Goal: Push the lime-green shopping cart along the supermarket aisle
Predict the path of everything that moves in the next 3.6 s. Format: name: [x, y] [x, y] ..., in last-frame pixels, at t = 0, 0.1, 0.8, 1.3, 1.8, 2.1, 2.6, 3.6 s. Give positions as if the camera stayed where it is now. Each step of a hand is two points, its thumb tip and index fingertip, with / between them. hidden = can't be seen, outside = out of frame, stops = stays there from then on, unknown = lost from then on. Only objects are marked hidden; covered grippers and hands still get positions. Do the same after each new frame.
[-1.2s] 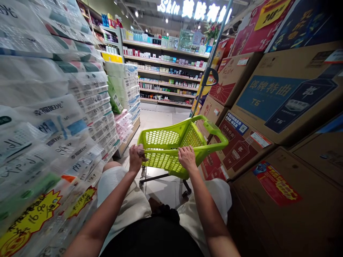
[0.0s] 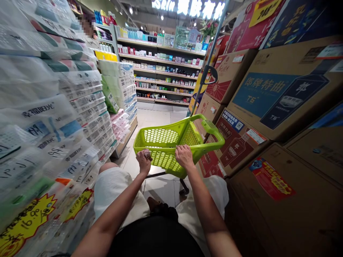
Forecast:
small pinkish cleaning cloth: [147, 155] [143, 154] [155, 152] [161, 149] [163, 151] [173, 157] [168, 158] hidden
left hand: [144, 157]/[143, 151] [142, 157]/[141, 151] [156, 155]/[155, 149] [160, 151]/[159, 146] [165, 156]/[164, 149] [174, 158]/[174, 151] [168, 160]/[169, 155] unknown
right hand: [176, 150]/[175, 146] [176, 150]/[174, 146] [190, 147]/[190, 150] [186, 147]/[186, 149] [195, 146]/[194, 151] [194, 146]/[191, 149] [192, 146]/[188, 148] [188, 148]/[185, 149]

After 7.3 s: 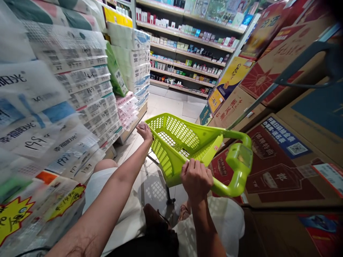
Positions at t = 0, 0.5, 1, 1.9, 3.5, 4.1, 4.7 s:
lime-green shopping cart: [185, 148] [182, 145] [183, 146] [188, 146] [195, 139] [196, 151] [192, 150]
small pinkish cleaning cloth: [142, 127] [150, 136] [160, 146] [197, 161] [227, 138] [228, 168] [185, 146]
right hand: [189, 162]/[190, 168] [189, 161]/[190, 168] [189, 163]/[189, 166] [222, 174]/[216, 174] [224, 168]/[219, 164] [253, 195]/[266, 191] [220, 171]/[213, 176]

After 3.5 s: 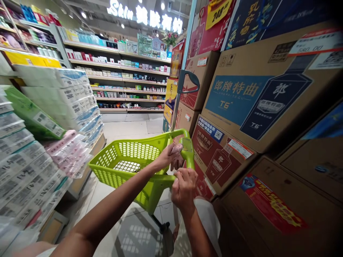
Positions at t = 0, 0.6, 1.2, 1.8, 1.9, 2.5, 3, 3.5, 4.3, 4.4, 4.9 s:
lime-green shopping cart: [144, 164] [143, 178] [146, 176] [146, 180] [146, 180] [143, 174] [138, 179] [139, 177] [143, 179] [143, 178] [147, 178]
small pinkish cleaning cloth: [176, 149] [176, 181] [141, 173] [143, 175] [143, 175] [142, 173] [147, 175] [127, 186] [104, 214] [103, 209] [122, 203]
left hand: [180, 155]/[178, 152] [183, 190]/[183, 182] [146, 171]/[143, 170] [148, 175]/[146, 170] [146, 174]/[144, 170] [146, 173]/[145, 169] [145, 177]/[148, 172] [125, 188]/[130, 181] [107, 220]/[107, 211] [107, 219]/[107, 208] [121, 219]/[127, 205]
right hand: [177, 181]/[173, 179] [202, 196]/[207, 187] [173, 187]/[171, 194] [197, 176]/[194, 186] [193, 175]/[191, 183] [175, 167]/[180, 173] [168, 169]/[171, 168] [157, 175]/[161, 170] [159, 178]/[162, 175] [159, 178]/[162, 175] [163, 179]/[166, 177]

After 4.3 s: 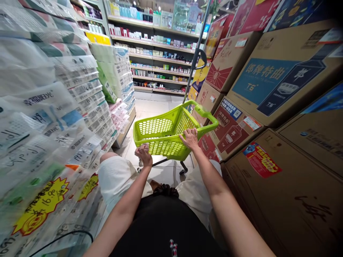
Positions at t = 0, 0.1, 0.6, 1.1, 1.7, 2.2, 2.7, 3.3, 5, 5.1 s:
lime-green shopping cart: [169, 133] [169, 133] [172, 134] [172, 135] [171, 134] [169, 134] [170, 134] [171, 135] [178, 137] [179, 136]
small pinkish cleaning cloth: [144, 148] [144, 145] [154, 145] [159, 151] [167, 149] [169, 146] [145, 142] [142, 145] [146, 162] [144, 156]
left hand: [146, 152]/[145, 147] [146, 151]/[146, 145] [153, 153]/[157, 147] [160, 153]/[164, 149] [165, 151]/[171, 147] [165, 151]/[171, 145] [149, 151]/[150, 144] [142, 150]/[141, 143] [148, 163]/[147, 157] [146, 160]/[145, 154]
right hand: [180, 134]/[182, 134] [180, 135]/[182, 135] [183, 136]/[185, 136] [183, 137]/[185, 137] [180, 138]/[183, 138] [179, 137]/[181, 138] [179, 138]/[181, 138] [180, 138]/[182, 138] [161, 152]/[157, 147] [161, 151]/[157, 147]

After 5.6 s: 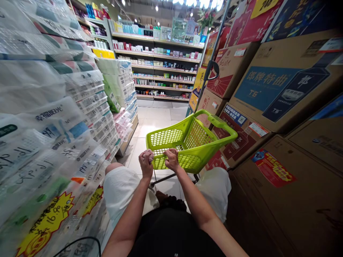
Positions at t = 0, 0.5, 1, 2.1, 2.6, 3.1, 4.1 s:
lime-green shopping cart: [184, 144] [183, 142] [180, 141] [177, 141] stops
small pinkish cleaning cloth: [150, 156] [150, 154] [155, 159] [146, 151] [148, 152] [156, 158] [167, 168]
left hand: [149, 162]/[151, 153] [149, 162]/[154, 152] [151, 163]/[158, 155] [145, 155]/[146, 146] [144, 155]/[149, 148] [151, 161]/[157, 160] [158, 173]/[165, 161]
right hand: [167, 161]/[162, 156] [168, 159]/[163, 154] [173, 159]/[168, 156] [172, 160]/[167, 156] [176, 161]/[172, 159] stops

